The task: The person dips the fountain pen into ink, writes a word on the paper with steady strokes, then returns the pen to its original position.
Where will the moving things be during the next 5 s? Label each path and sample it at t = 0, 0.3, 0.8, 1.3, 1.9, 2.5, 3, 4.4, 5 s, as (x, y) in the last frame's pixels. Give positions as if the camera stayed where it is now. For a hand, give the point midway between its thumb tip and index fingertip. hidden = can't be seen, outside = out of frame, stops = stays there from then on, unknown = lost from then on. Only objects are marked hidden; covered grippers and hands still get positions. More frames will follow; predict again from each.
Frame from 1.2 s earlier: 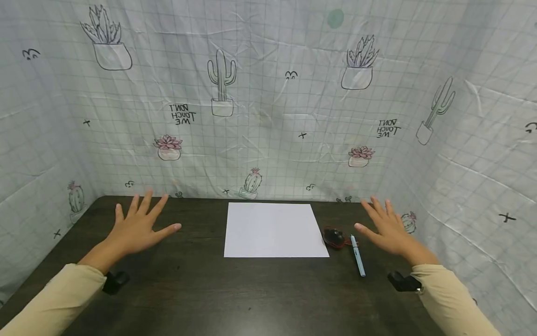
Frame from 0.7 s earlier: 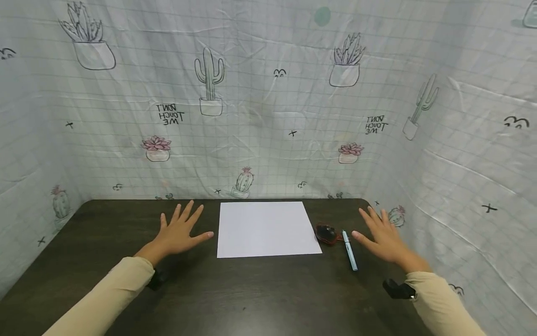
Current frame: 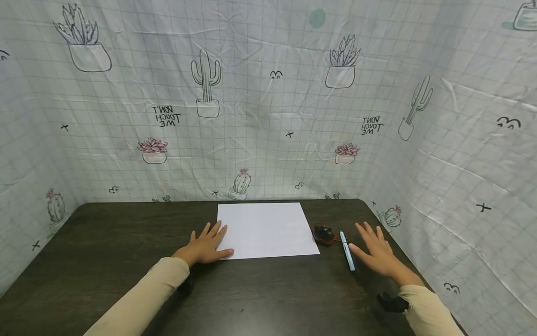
light blue fountain pen: (347, 251) (347, 251) (347, 251) (347, 251) (345, 251) (345, 244) (351, 231) (345, 228) (344, 227)

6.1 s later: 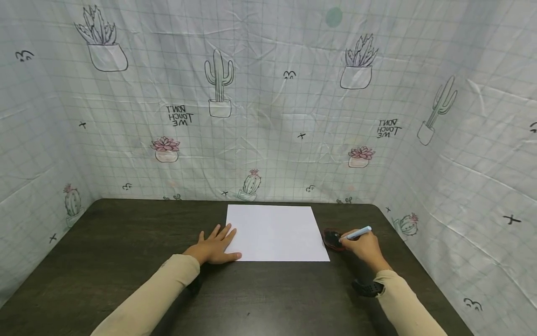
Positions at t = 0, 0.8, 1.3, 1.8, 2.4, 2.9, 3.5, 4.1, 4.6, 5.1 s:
light blue fountain pen: (357, 233) (355, 232) (347, 225) (310, 216) (284, 215) (278, 215) (277, 216) (282, 215) (289, 216) (296, 216)
right hand: (350, 238) (349, 236) (338, 225) (305, 219) (282, 219) (277, 220) (277, 221) (282, 221) (290, 221) (296, 222)

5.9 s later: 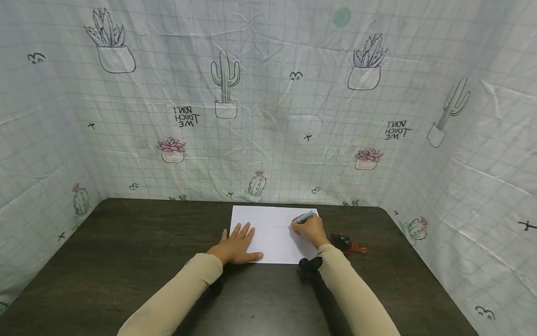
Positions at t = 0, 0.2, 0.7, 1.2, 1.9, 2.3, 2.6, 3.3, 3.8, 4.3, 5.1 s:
light blue fountain pen: (302, 218) (302, 218) (299, 216) (291, 213) (291, 215) (292, 218) (291, 221) (290, 230) (288, 233) (287, 234) (296, 223)
right hand: (302, 224) (302, 223) (298, 220) (291, 216) (291, 217) (291, 221) (291, 223) (289, 232) (286, 236) (284, 235) (294, 225)

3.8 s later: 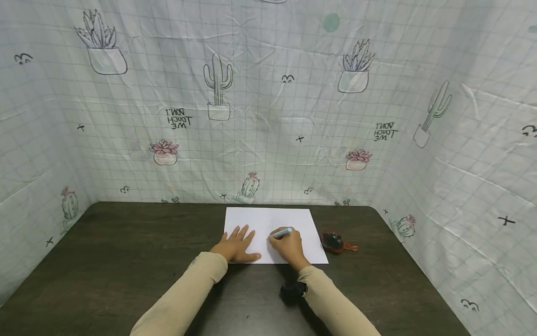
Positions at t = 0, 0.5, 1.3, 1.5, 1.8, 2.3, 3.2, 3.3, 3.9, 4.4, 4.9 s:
light blue fountain pen: (281, 233) (280, 234) (289, 223) (288, 223) (288, 223) (287, 224) (295, 232) (296, 232) (301, 234) (301, 234) (303, 226)
right hand: (279, 236) (278, 235) (288, 225) (287, 226) (286, 226) (287, 227) (296, 235) (297, 236) (300, 238) (300, 238) (299, 228)

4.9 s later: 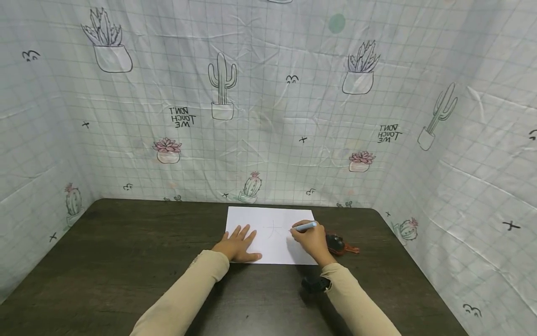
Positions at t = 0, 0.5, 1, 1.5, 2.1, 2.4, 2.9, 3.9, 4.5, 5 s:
light blue fountain pen: (305, 227) (325, 216) (354, 230) (376, 247) (371, 252) (365, 255) (357, 263) (355, 260) (357, 270) (357, 272)
right hand: (301, 228) (320, 216) (349, 227) (373, 236) (378, 236) (374, 243) (365, 253) (360, 251) (362, 252) (364, 259)

